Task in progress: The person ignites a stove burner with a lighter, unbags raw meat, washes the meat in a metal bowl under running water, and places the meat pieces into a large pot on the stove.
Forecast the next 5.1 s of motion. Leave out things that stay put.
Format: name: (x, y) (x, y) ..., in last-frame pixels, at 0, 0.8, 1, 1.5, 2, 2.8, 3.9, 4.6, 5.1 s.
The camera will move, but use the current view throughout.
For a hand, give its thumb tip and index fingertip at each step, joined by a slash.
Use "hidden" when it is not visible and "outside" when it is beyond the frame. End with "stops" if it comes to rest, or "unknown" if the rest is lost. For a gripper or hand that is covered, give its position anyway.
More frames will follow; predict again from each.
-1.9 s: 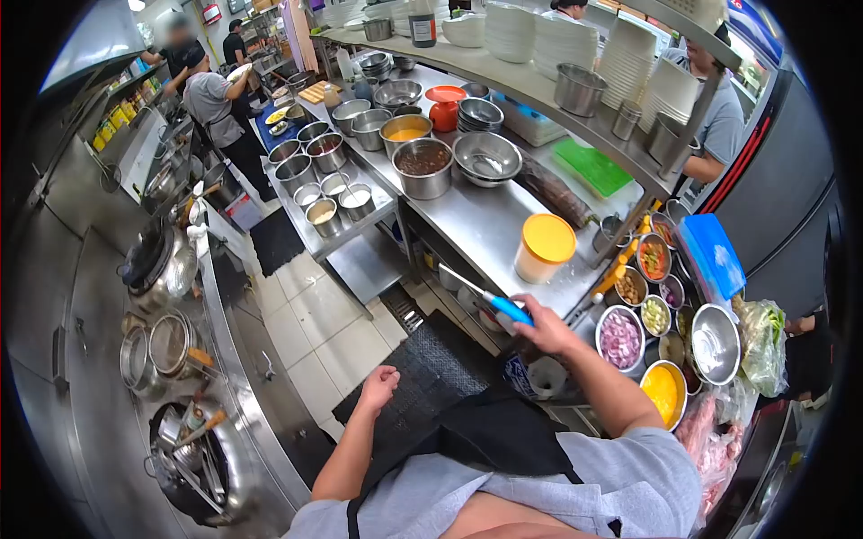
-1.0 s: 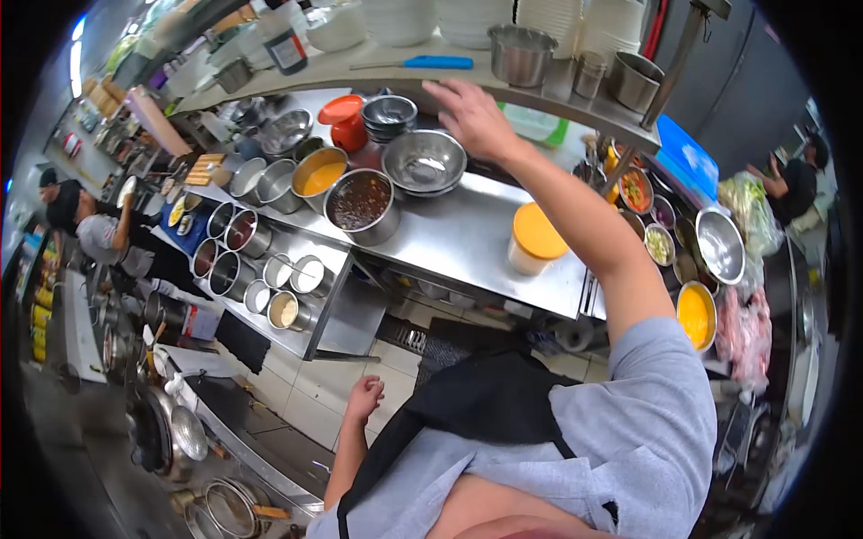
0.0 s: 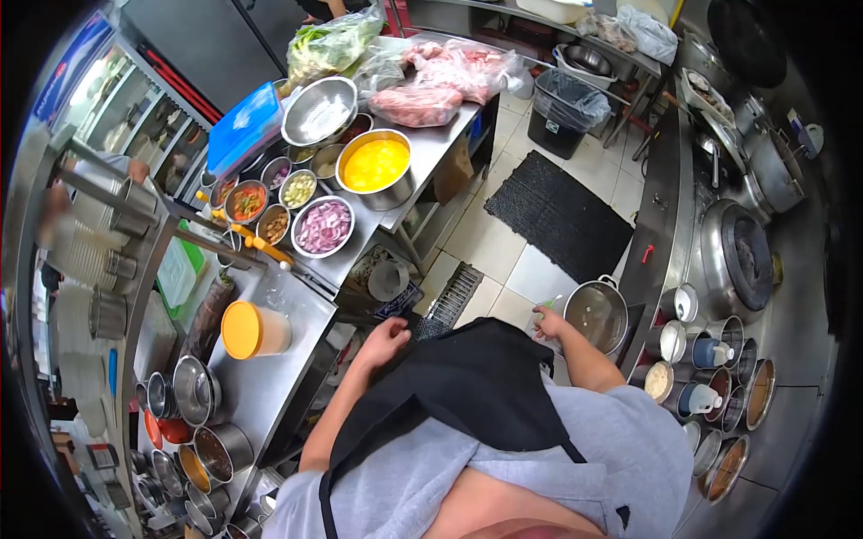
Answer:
left hand: (410, 334)/(407, 326) (443, 78)/(441, 73) (458, 52)/(455, 50) (460, 52)/(445, 49) (455, 54)/(452, 56) (457, 30)/(456, 31) (440, 45)/(437, 46) (454, 37)/(442, 34) (444, 36)/(436, 31)
right hand: (535, 324)/(532, 311) (551, 252)/(544, 245) (554, 198)/(550, 192) (521, 65)/(517, 58) (462, 45)/(449, 37) (440, 41)/(437, 41) (481, 39)/(469, 38) (482, 32)/(477, 35) (472, 37)/(468, 39)

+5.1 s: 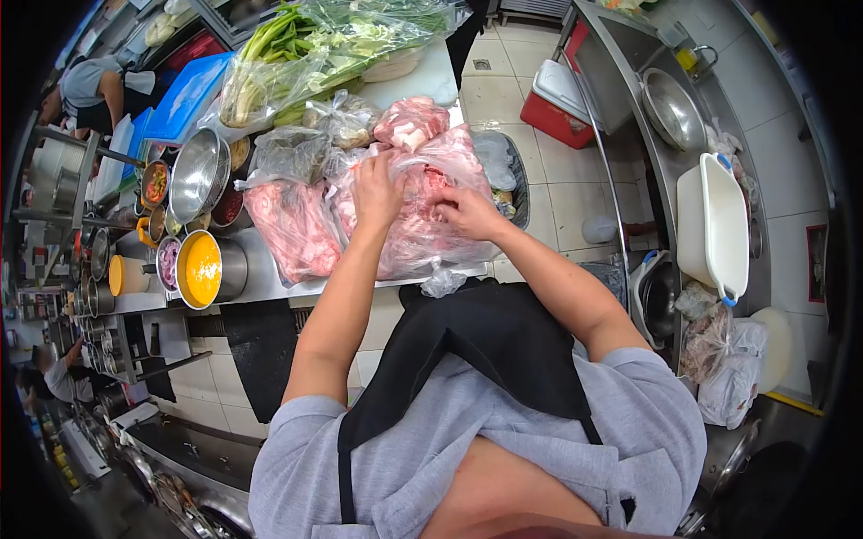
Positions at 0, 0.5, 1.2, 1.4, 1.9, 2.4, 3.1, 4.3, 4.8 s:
large clear bag of chopped raw meat: (418, 213) (411, 218) (407, 213) (407, 212) (411, 213) (419, 220) (427, 209) (411, 219) (401, 224)
left hand: (398, 174)/(392, 157) (402, 174)/(396, 180) (396, 165)/(388, 173) (396, 167)/(389, 175) (401, 175)/(395, 174) (397, 160)/(390, 163) (341, 159)/(340, 167) (362, 147)/(365, 151) (382, 168)/(385, 160)
right hand: (438, 214)/(432, 208) (410, 182)/(405, 170) (401, 172)/(405, 163) (401, 172)/(406, 160) (405, 167)/(411, 157) (413, 168)/(410, 155) (573, 190)/(571, 188) (407, 167)/(398, 156) (395, 169)/(391, 165)

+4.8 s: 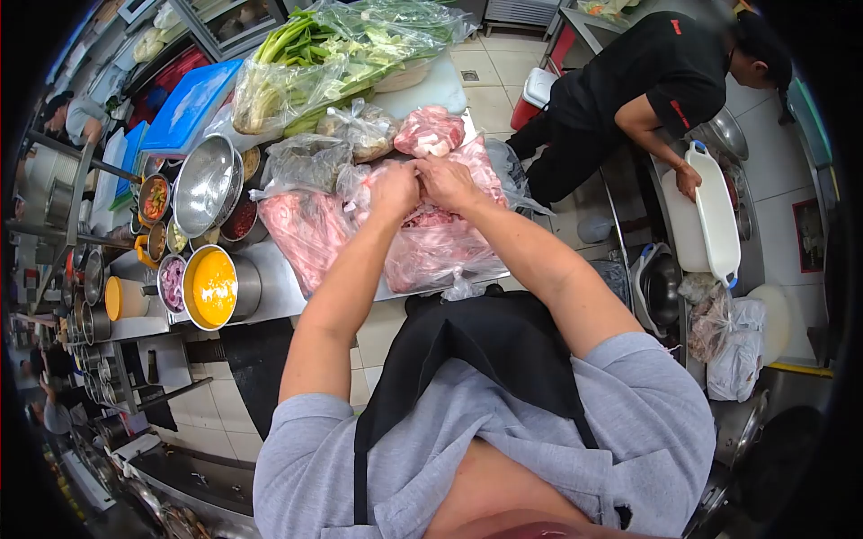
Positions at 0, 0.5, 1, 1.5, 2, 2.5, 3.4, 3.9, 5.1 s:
large clear bag of chopped raw meat: (431, 229) (429, 229) (428, 237) (431, 234) (430, 227) (426, 229) (456, 224) (449, 226) (469, 223)
left hand: (410, 175)/(411, 167) (409, 189)/(411, 183) (405, 178)/(405, 177) (402, 171)/(399, 177) (403, 168)/(402, 181) (400, 178)/(393, 187) (350, 180)/(345, 190) (371, 164)/(357, 168) (469, 246)/(432, 220)
right hand: (424, 175)/(420, 171) (428, 165)/(428, 156) (412, 179)/(416, 176) (410, 181)/(414, 176) (410, 152)/(421, 142) (414, 158)/(417, 149) (490, 156)/(478, 149) (529, 213)/(525, 209) (498, 209)/(500, 162)

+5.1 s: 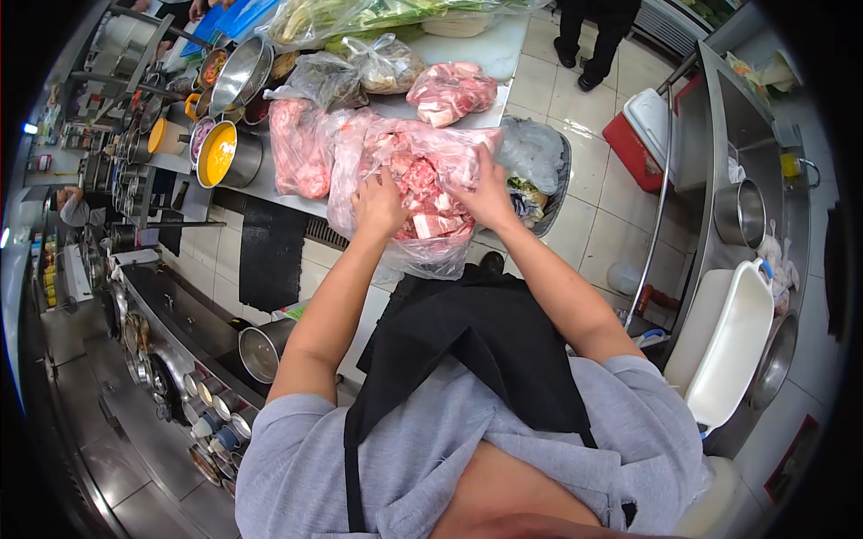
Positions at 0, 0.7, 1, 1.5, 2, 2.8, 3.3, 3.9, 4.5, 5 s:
large clear bag of chopped raw meat: (415, 189) (422, 193) (422, 190) (401, 215) (424, 213) (413, 193) (376, 182) (378, 192) (417, 209) (413, 205)
left hand: (410, 211)/(385, 170) (382, 180)/(351, 145) (372, 182)/(340, 153) (315, 189)/(321, 169) (229, 199)/(234, 170) (214, 215)/(221, 180) (209, 225)/(216, 190) (207, 233)/(217, 195) (350, 171)/(342, 166) (447, 78)/(430, 53)
right hand: (453, 189)/(483, 143) (464, 180)/(503, 150) (474, 177)/(478, 172) (462, 217)/(489, 188) unknown

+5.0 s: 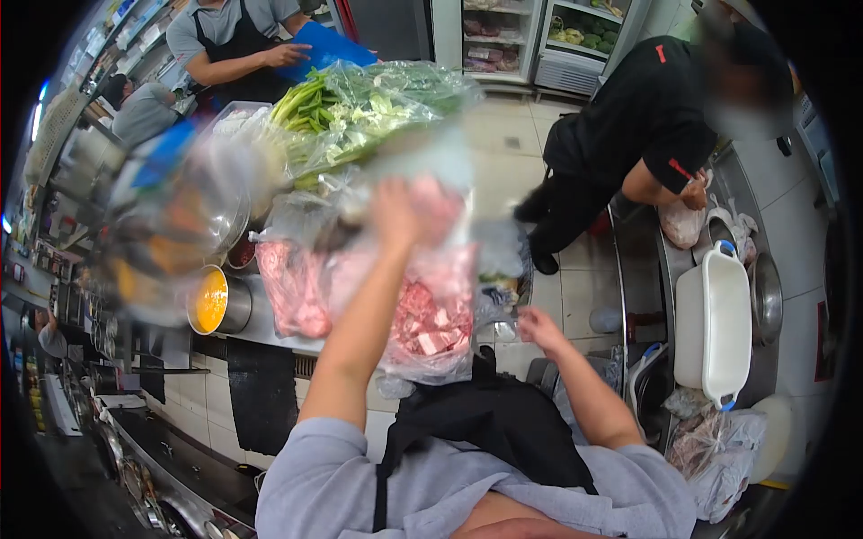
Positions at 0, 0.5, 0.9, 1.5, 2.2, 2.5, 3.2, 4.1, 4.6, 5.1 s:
small clear bag of raw meat: (423, 209) (420, 211) (394, 243) (403, 304) (396, 315) (395, 341) (404, 377) (396, 390) (401, 300) (405, 297)
left hand: (421, 202)/(401, 181) (408, 180)/(407, 181) (370, 179)/(379, 189) (397, 286)/(377, 281) (361, 290)/(359, 287) (326, 341)/(319, 329) (314, 361)/(310, 347) (301, 366)/(300, 358) (358, 287)/(362, 287) (355, 271)/(354, 270)
right hand: (519, 320)/(517, 313) (546, 346)/(543, 338) (463, 263)/(470, 229) (422, 279)/(412, 257) (420, 288)/(420, 282) (421, 325)/(414, 316) (432, 351)/(424, 340) (424, 368)/(419, 357) (415, 288)/(411, 283) (426, 299)/(414, 286)

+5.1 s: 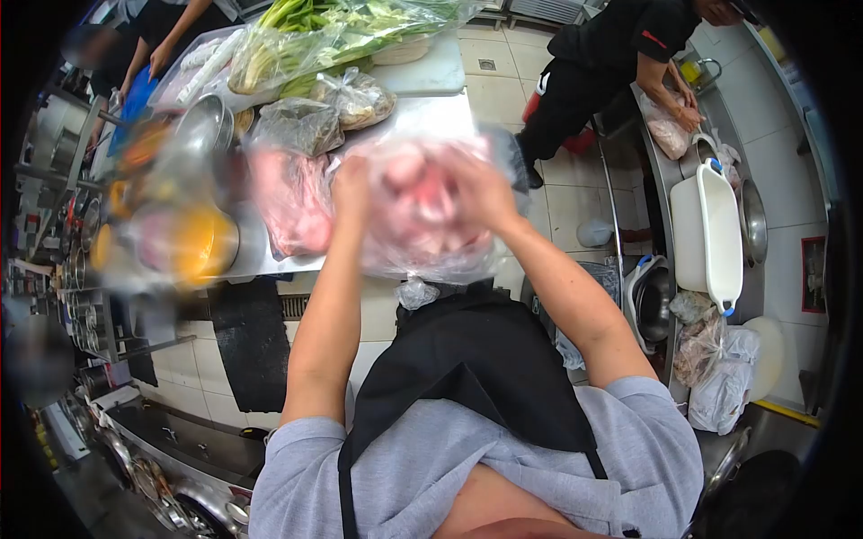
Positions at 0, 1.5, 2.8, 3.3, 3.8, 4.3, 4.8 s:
left hand: (367, 164)/(365, 164) (632, 464)/(636, 464) (553, 322)/(553, 311) (568, 225)/(572, 216) (552, 194)/(550, 184) (473, 238)/(467, 217) (389, 380)/(365, 358)
right hand: (458, 179)/(444, 166) (450, 477)/(456, 472) (640, 469)/(643, 458) (563, 415)/(563, 409) (583, 396)/(588, 388) (614, 335)/(613, 327) (575, 308)/(571, 297)

